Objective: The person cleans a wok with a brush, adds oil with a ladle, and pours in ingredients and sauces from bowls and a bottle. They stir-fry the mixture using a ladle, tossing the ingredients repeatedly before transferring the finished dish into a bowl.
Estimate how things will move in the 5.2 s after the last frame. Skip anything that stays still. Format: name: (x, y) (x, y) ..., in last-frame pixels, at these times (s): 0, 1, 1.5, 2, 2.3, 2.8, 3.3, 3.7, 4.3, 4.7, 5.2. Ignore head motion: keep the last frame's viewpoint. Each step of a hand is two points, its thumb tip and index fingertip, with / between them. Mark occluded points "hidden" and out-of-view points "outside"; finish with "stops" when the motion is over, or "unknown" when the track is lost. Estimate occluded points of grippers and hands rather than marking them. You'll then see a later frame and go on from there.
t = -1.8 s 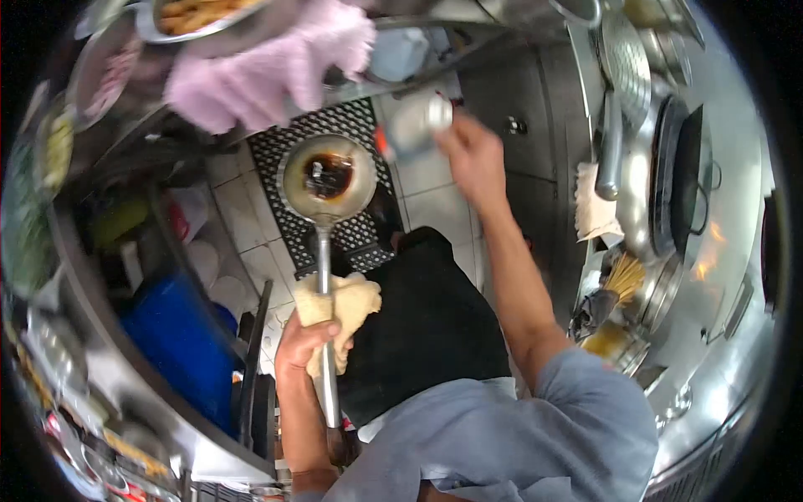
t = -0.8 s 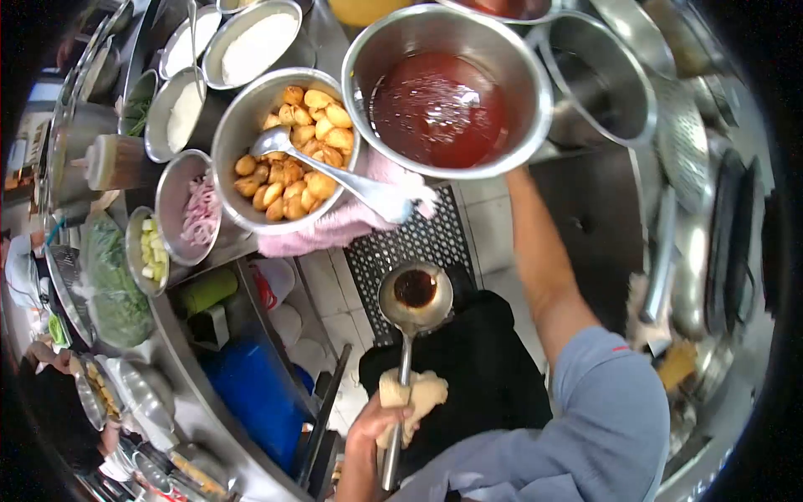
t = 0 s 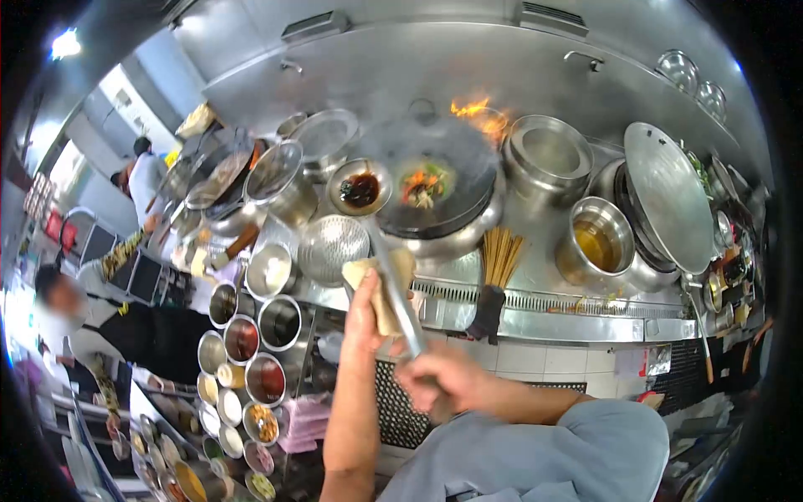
long steel ladle: (383, 257) (448, 189) (411, 211) (439, 187) (440, 185) (432, 201) (411, 202) (442, 180) (466, 157) (432, 140) (386, 120)
beige cloth: (380, 286) (393, 229) (391, 229) (390, 231) (389, 227) (393, 229) (391, 229) (391, 232) (403, 230) (358, 335) (242, 321)
left hand: (369, 271)/(397, 274) (397, 224)/(396, 222) (392, 225)/(391, 221) (392, 220)/(389, 218) (394, 221)/(387, 219) (394, 222)/(391, 220) (393, 220)/(385, 218) (394, 224)/(385, 224) (406, 223)/(405, 223) (337, 318)/(358, 321) (248, 329)/(231, 306)
right hand: (407, 369)/(392, 351) (470, 256)/(469, 241) (427, 237)/(413, 238) (449, 248)/(455, 224) (451, 239)/(452, 220) (439, 252)/(441, 244) (432, 211)/(417, 212) (450, 258)/(461, 222) (463, 219)/(481, 188) (459, 111)/(460, 110) (397, 167)/(405, 167)

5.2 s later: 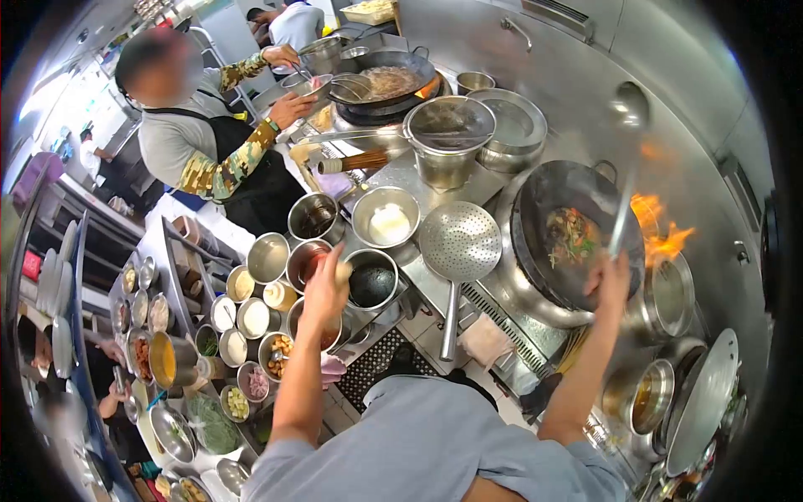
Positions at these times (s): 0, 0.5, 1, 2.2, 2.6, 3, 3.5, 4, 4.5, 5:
long steel ladle: (624, 201) (422, 249) (403, 262) (596, 280) (591, 281) (597, 287) (593, 281) stops
beige cloth: (343, 270) (358, 233) (357, 230) (550, 293) (545, 285) (540, 291) (538, 291) (539, 291) (537, 287) (541, 281)
left hand: (343, 280)/(340, 247) (358, 239)/(361, 231) (356, 233)/(358, 229) (563, 277)/(558, 286) (557, 279)/(553, 280) (548, 286)/(548, 281) (548, 283)/(550, 283) (546, 285)/(547, 286) (543, 279)/(544, 280) (548, 276)/(547, 274)
right hand: (602, 251)/(605, 254) (431, 315)/(438, 298) (399, 329)/(402, 316) (601, 349)/(601, 342) (586, 348)/(598, 323) (587, 357)/(599, 333) (585, 348)/(593, 324) (585, 350)/(596, 328) (595, 349)/(604, 326) (591, 352)/(606, 327)

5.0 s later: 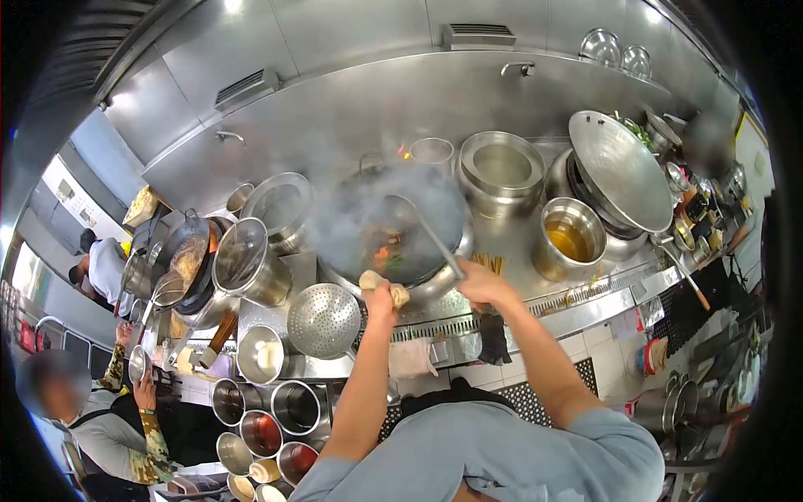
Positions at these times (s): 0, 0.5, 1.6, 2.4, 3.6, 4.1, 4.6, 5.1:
long steel ladle: (432, 233) (426, 245) (442, 249) (433, 244) (421, 280) (421, 280) (421, 280) (430, 238)
beige cloth: (385, 289) (385, 288) (384, 290) (401, 389) (473, 486) outside outside (419, 390)
left hand: (386, 280)/(385, 280) (389, 283)/(384, 279) (384, 282)/(379, 280) (382, 382)/(403, 371) (483, 480)/(463, 485) outside outside/(446, 496) (388, 392)/(417, 373)
right hand: (462, 288)/(457, 259) (451, 289)/(443, 266) (490, 289)/(474, 263) (474, 305)/(461, 273) (467, 386)/(465, 374) (447, 389)/(450, 377) (459, 305)/(424, 317) (481, 278)/(474, 262)

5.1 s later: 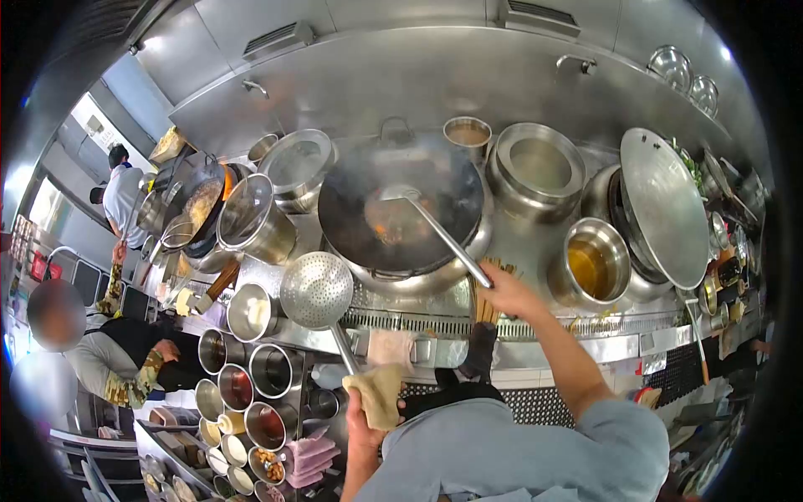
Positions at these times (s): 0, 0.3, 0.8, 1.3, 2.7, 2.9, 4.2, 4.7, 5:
long steel ladle: (439, 230) (435, 217) (424, 237) (445, 231) (453, 268) (456, 280) (512, 248) (517, 253) (497, 248)
beige cloth: (379, 393) (379, 274) (379, 282) (381, 285) (422, 280) (408, 271) (350, 353) (351, 352) (344, 360)
left hand: (347, 388)/(383, 374) (376, 260)/(386, 265) (385, 277)/(384, 273) (382, 277)/(379, 274) (398, 303)/(423, 274) (396, 268)/(417, 249) (318, 340)/(360, 331) (322, 337)/(357, 330) (310, 343)/(352, 336)
right hand: (479, 290)/(478, 270) (446, 270)/(447, 263) (433, 305)/(432, 289) (449, 302)/(456, 288) (484, 404)/(481, 377) (490, 413)/(481, 386) (512, 363)/(507, 336) (511, 372)/(508, 343) (497, 364)/(496, 335)

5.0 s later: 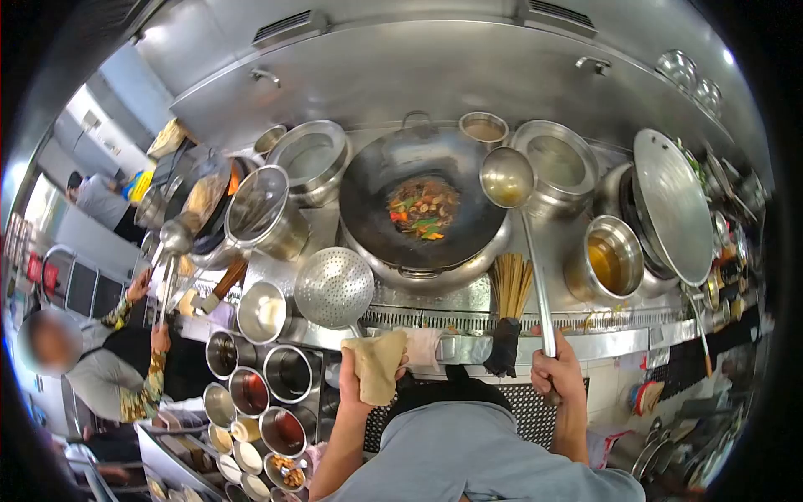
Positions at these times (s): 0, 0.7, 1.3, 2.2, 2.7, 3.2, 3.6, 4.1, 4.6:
long steel ladle: (531, 245) (407, 327) (390, 337) (484, 223) (505, 261) (463, 363) (362, 418) (513, 248) (485, 292)
beige cloth: (376, 363) outside outside (384, 222) (339, 323) outside outside (398, 403) (414, 305)
black two-handled wok: (423, 197) (423, 197) (423, 197) (423, 197) (423, 197) (423, 197) (423, 197) (423, 197) (428, 215)
steel bowl for fried pieces: hidden outside outside (403, 157) (311, 278) outside outside hidden hidden
left hand: (341, 346)/(384, 336) outside outside (376, 181)/(365, 171) (305, 304)/(301, 301) outside outside (368, 400)/(385, 380) (414, 292)/(415, 288)
right hand: (538, 360)/(535, 331) (437, 346)/(424, 345) (429, 370)/(408, 370) (517, 290)/(504, 278) (524, 335)/(518, 313) (474, 387)/(464, 394) (391, 430)/(392, 439) (542, 335)/(532, 311) (527, 346)/(529, 330)

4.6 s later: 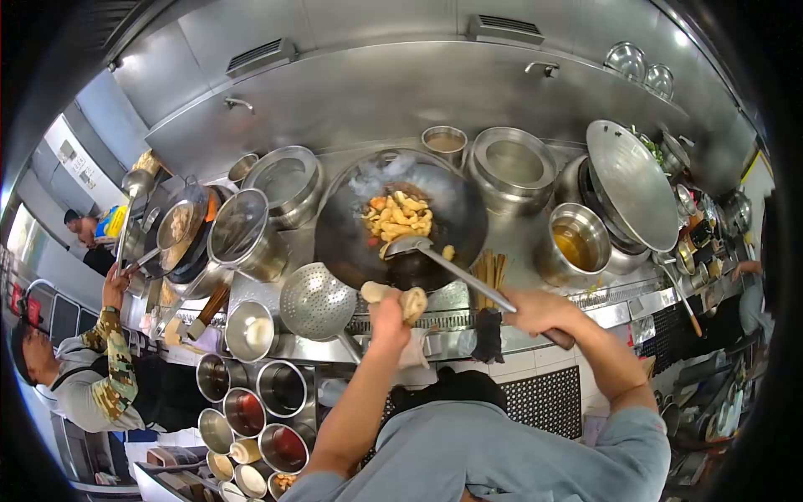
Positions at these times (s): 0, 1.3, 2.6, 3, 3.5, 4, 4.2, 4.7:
long steel ladle: (462, 274) (445, 284) (429, 247) (440, 272) (455, 240) (447, 266) (433, 246) (434, 268)
beige cloth: (398, 300) (383, 288) (389, 331) (380, 278) (376, 274) (385, 287) (395, 340) (384, 289)
black two-handled wok: (400, 222) (397, 219) (397, 240) (397, 215) (393, 212) (398, 218) (399, 243) (400, 215)
left hand: (396, 287)/(396, 285) (381, 276)/(386, 276) (389, 311)/(389, 307) (381, 270)/(386, 270) (378, 259)/(380, 262) (386, 275)/(390, 275) (393, 324)/(390, 312) (387, 282)/(391, 282)
right hand: (509, 316)/(508, 304) (491, 327)/(488, 315) (461, 293)/(465, 275) (476, 314)/(478, 301) (501, 298)/(496, 269) (485, 301)/(481, 291) (467, 288)/(466, 273) (466, 308)/(469, 298)

